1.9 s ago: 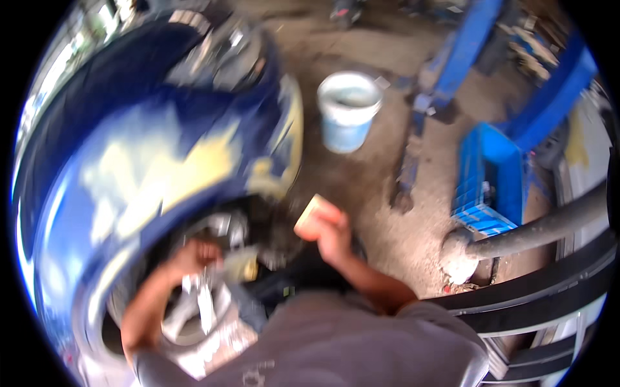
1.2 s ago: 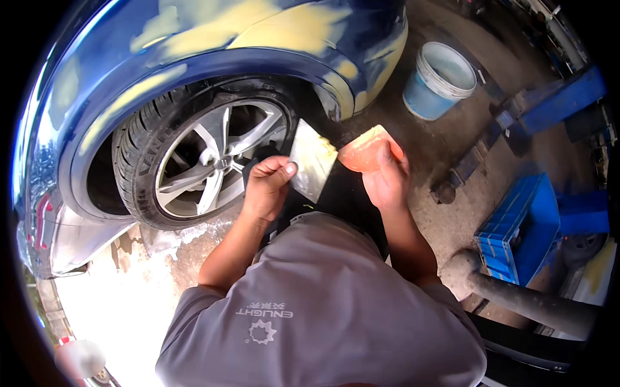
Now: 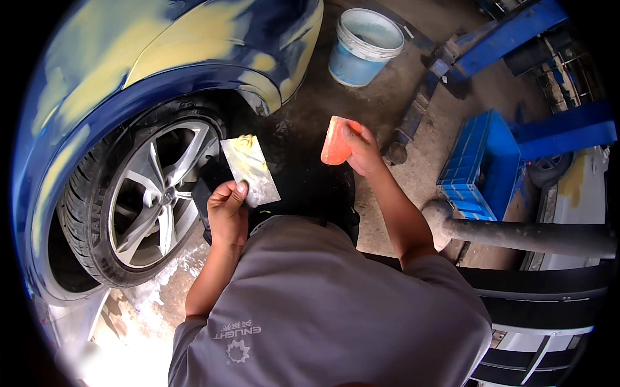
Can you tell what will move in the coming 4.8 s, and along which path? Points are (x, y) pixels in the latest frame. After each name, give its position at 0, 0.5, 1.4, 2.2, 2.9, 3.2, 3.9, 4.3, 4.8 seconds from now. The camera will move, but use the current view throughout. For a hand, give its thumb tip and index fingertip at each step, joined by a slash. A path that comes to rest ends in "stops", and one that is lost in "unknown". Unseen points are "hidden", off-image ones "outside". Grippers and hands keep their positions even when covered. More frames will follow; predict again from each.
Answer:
orange plastic spreader: (338, 140) (300, 179) (361, 177) (274, 157) (303, 125) (280, 128) (269, 125) (268, 120) (264, 114)
metal putty blades with yellow filler: (250, 170) (269, 154) (267, 174) (232, 167) (208, 189) (220, 210) (225, 214) stops
left hand: (244, 185)/(246, 185) (257, 168)/(264, 172) (260, 185)/(260, 187) (232, 191)/(234, 190) (203, 205)/(203, 210) (210, 222)/(209, 224) (214, 228)/(214, 225) stops
right hand: (348, 127)/(337, 121) (303, 188)/(297, 140) (354, 181)/(354, 182) (275, 162)/(275, 155) (299, 129)/(296, 118) (285, 122)/(285, 115) (277, 119)/(277, 113) (275, 114)/(276, 108) (273, 105)/(273, 100)

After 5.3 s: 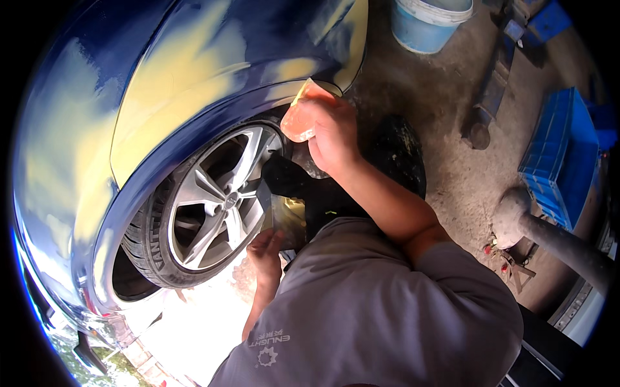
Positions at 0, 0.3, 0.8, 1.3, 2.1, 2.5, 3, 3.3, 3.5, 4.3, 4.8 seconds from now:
orange plastic spreader: (303, 113) (285, 117) (333, 121) (333, 114) (324, 112) (315, 111) (279, 113) (280, 137) (350, 131) (338, 185) (323, 199)
metal putty blades with yellow filler: (288, 222) (287, 221) (285, 225) (280, 224) (284, 222) (284, 221) (281, 217) (274, 214) (283, 197) (283, 193) (266, 191)
left hand: (280, 234)/(280, 231) (280, 234)/(279, 231) (277, 238)/(276, 234) (272, 238)/(271, 234) (275, 234)/(274, 231) (276, 233)/(275, 233) (274, 231)/(272, 233) (268, 226)/(267, 232) (278, 211)/(278, 213) (285, 210)/(282, 210) (267, 209)/(265, 207)
right hand: (306, 103)/(303, 95) (279, 114)/(275, 104) (336, 119)/(332, 110) (338, 107)/(338, 100) (331, 104)/(331, 96) (315, 104)/(314, 90) (265, 125)/(275, 132) (273, 147)/(271, 133) (344, 136)/(340, 115) (335, 199)/(321, 181) (326, 192)/(317, 181)

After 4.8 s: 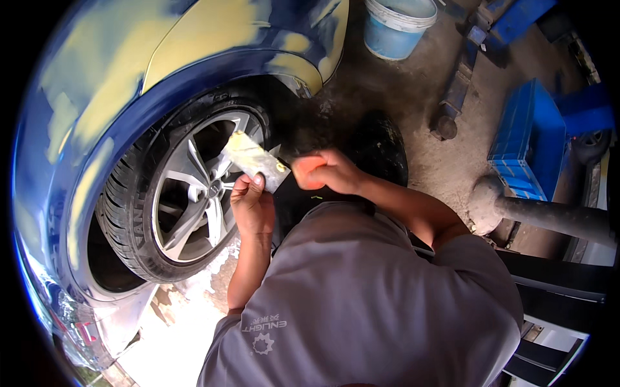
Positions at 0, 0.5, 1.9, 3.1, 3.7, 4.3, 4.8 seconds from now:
orange plastic spreader: (309, 171) (309, 106) (281, 178) (327, 117) (255, 100) (325, 113) (260, 115)
metal putty blades with yellow filler: (256, 162) (252, 191) (240, 170) (248, 173) (244, 178) (237, 176) (231, 180)
left hand: (256, 179)/(254, 177) (252, 206)/(250, 203) (245, 185)/(243, 184) (250, 189)/(249, 184) (244, 197)/(243, 193) (241, 193)/(238, 192) (235, 195)/(233, 195)
right hand: (312, 164)/(303, 155) (316, 102)/(317, 100) (282, 185)/(269, 169) (327, 116)/(326, 111) (257, 107)/(256, 104) (324, 108)/(324, 106) (262, 125)/(258, 116)

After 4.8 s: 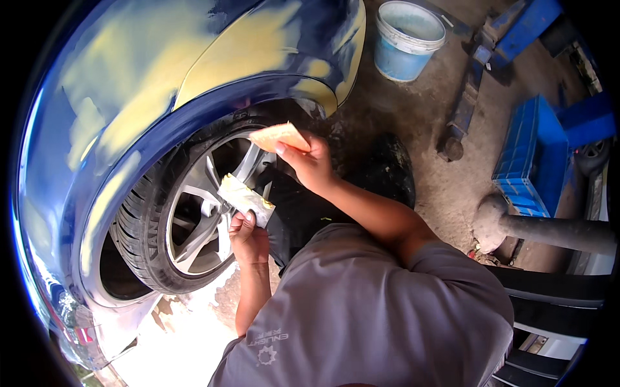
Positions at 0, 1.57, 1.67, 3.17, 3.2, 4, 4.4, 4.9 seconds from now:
orange plastic spreader: (279, 137) (348, 113) (367, 126) (334, 78) (334, 78) (347, 106) (345, 116) (340, 127)
metal putty blades with yellow filler: (246, 199) (284, 192) (281, 194) (289, 196) (290, 196) (291, 198) (293, 198) (297, 196)
left hand: (250, 214)/(248, 213) (285, 206)/(282, 207) (283, 208)/(281, 208) (290, 210)/(286, 211) (290, 210)/(286, 211) (290, 213)/(283, 214) (293, 213)/(286, 214) (295, 212)/(288, 210)
right hand: (281, 148)/(277, 139) (347, 112)/(342, 102) (367, 125)/(360, 119) (329, 83)/(331, 73) (330, 83)/(331, 73) (344, 103)/(343, 98) (344, 114)/(343, 109) (338, 128)/(343, 128)

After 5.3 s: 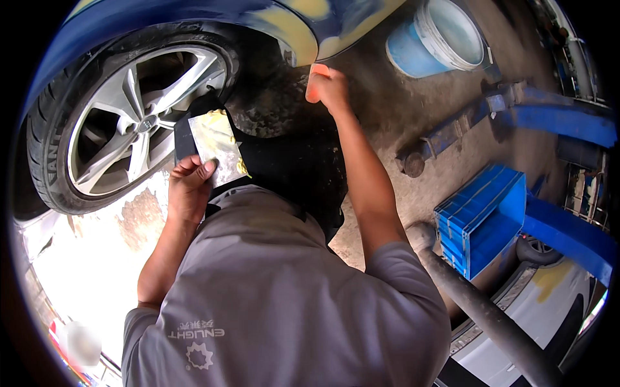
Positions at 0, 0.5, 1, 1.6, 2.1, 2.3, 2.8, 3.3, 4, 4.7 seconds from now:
orange plastic spreader: (317, 82) (328, 74) (243, 154) (304, 82) (303, 73) (307, 66) (293, 86) (261, 61) (301, 66) (246, 154)
metal putty blades with yellow filler: (217, 147) (214, 149) (207, 132) (188, 140) (194, 139) (197, 140) (197, 141) (190, 143) (195, 142) (199, 121)
left hand: (210, 164)/(203, 162) (207, 165)/(204, 162) (201, 150)/(199, 147) (180, 157)/(179, 154) (180, 156)/(180, 147) (181, 156)/(181, 145) (181, 156)/(182, 143) (176, 155)/(178, 145) (178, 156)/(181, 143) (183, 135)/(186, 128)
right hand: (316, 77)/(313, 79) (327, 64)/(324, 59) (247, 154)/(237, 138) (309, 76)/(307, 74) (312, 67)/(305, 70) (308, 59)/(304, 58) (299, 84)/(301, 79) (266, 66)/(266, 64) (308, 61)/(309, 53) (246, 158)/(241, 143)

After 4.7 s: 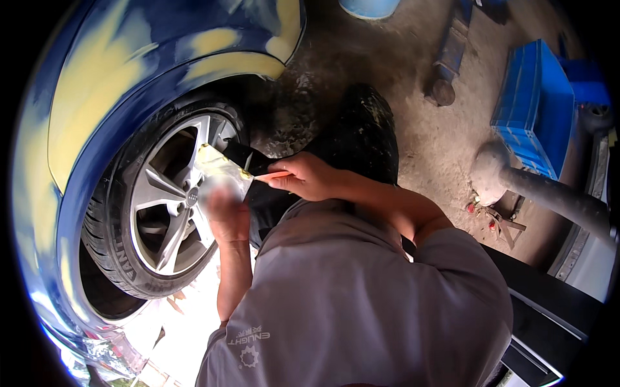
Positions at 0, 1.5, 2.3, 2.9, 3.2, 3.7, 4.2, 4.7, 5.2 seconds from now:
orange plastic spreader: (272, 176) (299, 66) (300, 54) (306, 51) (300, 51) (296, 40) (303, 55) (305, 47) (305, 45)
metal putty blades with yellow filler: (224, 173) (247, 180) (246, 178) (249, 176) (248, 181) (251, 188) (248, 183) (250, 180) (246, 184)
left hand: (217, 191)/(218, 185) (245, 200)/(239, 197) (245, 197)/(239, 196) (246, 195)/(241, 193) (245, 200)/(240, 198) (247, 205)/(243, 204) (245, 201)/(241, 200) stops
right hand: (273, 180)/(264, 170) (299, 65)/(295, 56) (298, 49)/(295, 40) (303, 47)/(300, 37) (297, 45)/(298, 36) (296, 33)/(297, 23) (301, 49)/(301, 40) (302, 42)/(303, 32) (304, 37)/(302, 29)

